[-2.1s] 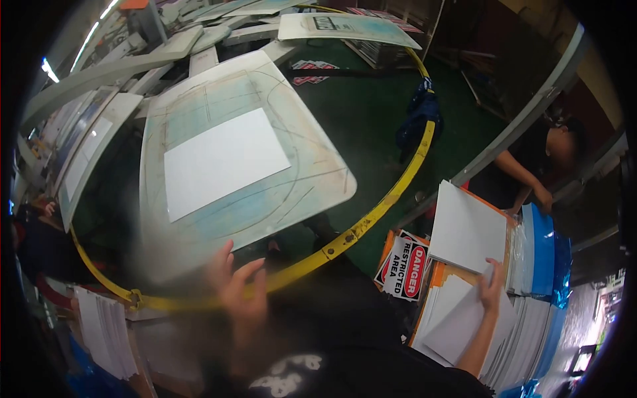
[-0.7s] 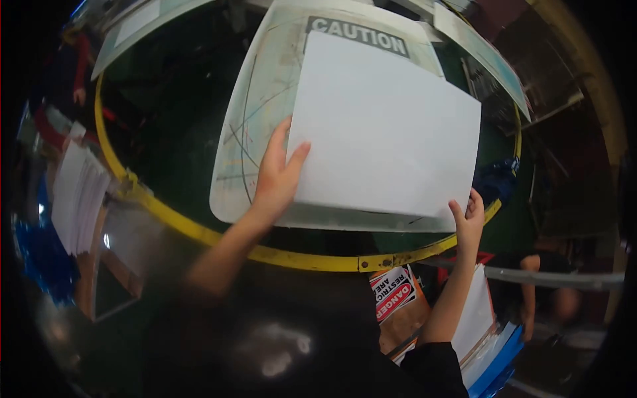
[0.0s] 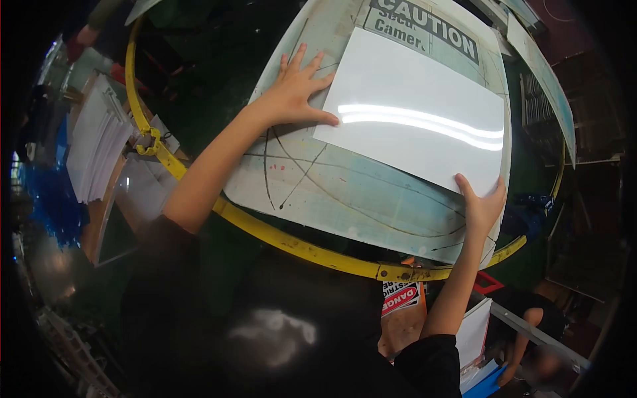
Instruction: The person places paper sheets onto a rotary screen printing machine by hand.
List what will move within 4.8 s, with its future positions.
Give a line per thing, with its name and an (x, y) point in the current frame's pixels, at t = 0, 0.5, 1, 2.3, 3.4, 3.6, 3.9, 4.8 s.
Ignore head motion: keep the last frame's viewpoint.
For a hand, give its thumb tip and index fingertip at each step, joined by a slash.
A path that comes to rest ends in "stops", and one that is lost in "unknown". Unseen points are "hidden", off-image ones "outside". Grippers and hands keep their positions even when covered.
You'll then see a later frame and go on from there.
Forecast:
glossy white sheet: (418, 107) (413, 115) (413, 113) (428, 134) stops
glossy white sheet: hidden hidden hidden (383, 391) (507, 367) (505, 354) (509, 300) (461, 165)
left hand: (333, 126)/(334, 75) (332, 125)/(330, 78) (332, 124)/(328, 83) (384, 368)/(391, 368) (414, 343)/(425, 335) (404, 323)/(410, 313) (403, 298)/(401, 275) (358, 171)/(364, 106)
right hand: (460, 177)/(499, 176) (455, 175)/(493, 174) (452, 176)/(483, 176) (421, 381)/(426, 378) (502, 380)/(531, 386) (487, 351)/(513, 350) (491, 331)/(512, 323) (490, 224)/(520, 221)

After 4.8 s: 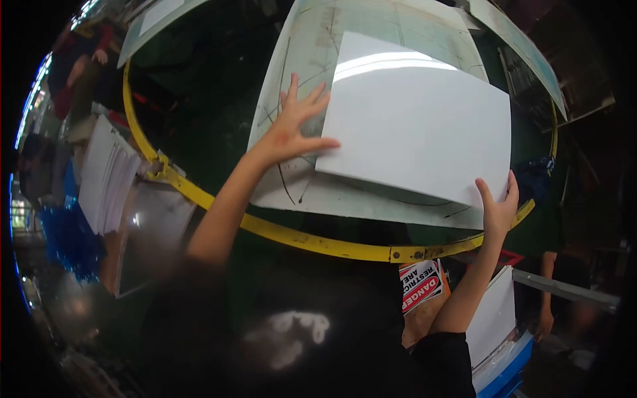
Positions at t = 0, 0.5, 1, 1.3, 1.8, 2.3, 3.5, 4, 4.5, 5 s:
glossy white sheet: (420, 121) (393, 92) (389, 95) (383, 95) (384, 94) (389, 100) (406, 114) stops
glossy white sheet: hidden hidden hidden hidden hidden hidden (421, 377) (418, 390) outside (511, 296)
left hand: (336, 151)/(332, 97) (317, 122)/(311, 78) (316, 124)/(311, 82) (315, 124)/(309, 83) (315, 124)/(310, 87) (316, 122)/(320, 77) (397, 316)/(425, 294) (399, 314)/(420, 306) (405, 343)/(430, 327) (438, 311)/(443, 293)
right hand: (478, 180)/(510, 172) (447, 140)/(489, 130) (442, 142)/(483, 132) (438, 142)/(478, 131) (435, 140)/(472, 129) (440, 161)/(447, 135) (440, 357)/(454, 352) (448, 368)/(462, 363) (497, 350)/(488, 359) (532, 299)/(573, 259)

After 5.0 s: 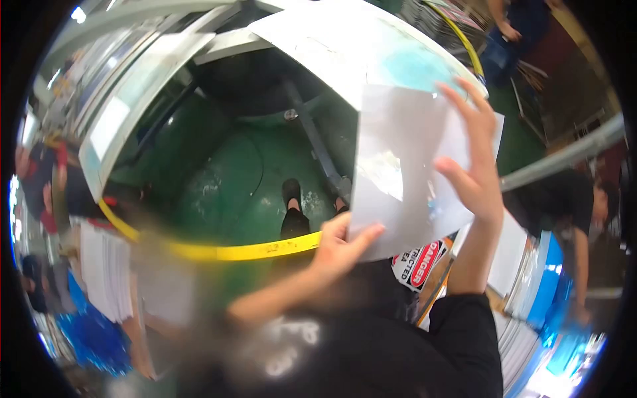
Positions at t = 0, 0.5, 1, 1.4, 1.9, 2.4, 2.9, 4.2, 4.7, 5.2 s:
glossy white sheet: (418, 169) (301, 105) (266, 100) (264, 108) (264, 110) (263, 111) (266, 111) (276, 110) stops
glossy white sheet: hidden hidden hidden hidden hidden hidden hidden (451, 306) (460, 321) (491, 299)
left hand: (377, 229)/(378, 215) (258, 141)/(241, 120) (239, 145)/(220, 118) (240, 149)/(221, 125) (240, 147)/(221, 125) (240, 147)/(224, 128) (240, 148)/(224, 128) (362, 259)/(369, 232) (381, 269)/(390, 246) (430, 308)/(444, 274)
right hand: (432, 153)/(451, 95) (403, 133)/(420, 113) (346, 105)/(368, 83) (344, 110)/(361, 87) (342, 110)/(359, 89) (342, 110)/(359, 89) (346, 110)/(361, 89) (454, 304)/(468, 279) (481, 286)/(484, 287) (494, 222)/(502, 238)

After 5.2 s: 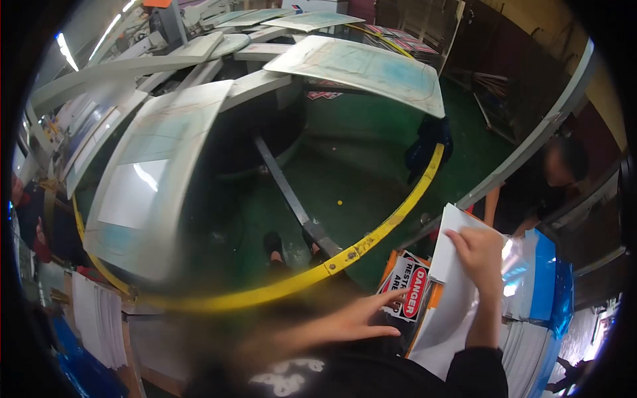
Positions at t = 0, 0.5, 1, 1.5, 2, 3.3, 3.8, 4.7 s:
glossy white sheet: (460, 308) (395, 230) (277, 168) (242, 154) (241, 164) (240, 164) (250, 163) (250, 163)
left hand: (397, 329)/(406, 295) (349, 276)/(350, 264) (230, 217)/(219, 199) (211, 200)/(196, 171) (214, 207)/(197, 180) (211, 205)/(197, 182) (259, 271)/(252, 254) (237, 207)/(226, 194)
right hand: (447, 235)/(462, 248) (348, 191)/(375, 131) (365, 179)/(384, 156) (304, 156)/(324, 134) (301, 163)/(318, 138) (303, 170)/(299, 156) (425, 299)/(434, 267) (306, 183)/(306, 168)

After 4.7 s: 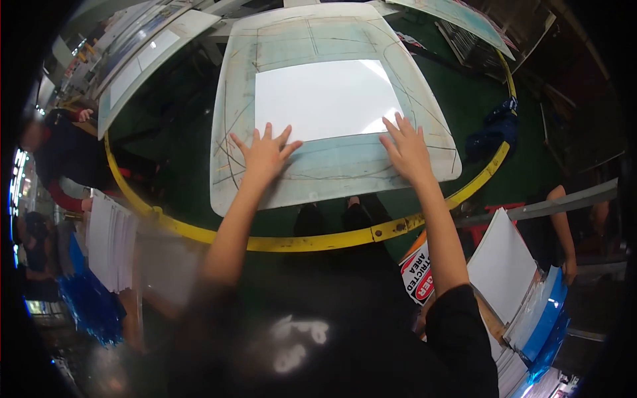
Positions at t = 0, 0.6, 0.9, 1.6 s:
left hand: (299, 146)/(287, 128) (211, 132)/(198, 131) (245, 205)/(247, 192) (361, 253)/(373, 250)
right hand: (387, 141)/(389, 124) (304, 145)/(301, 125) (412, 259)/(411, 233) (471, 331)/(484, 310)

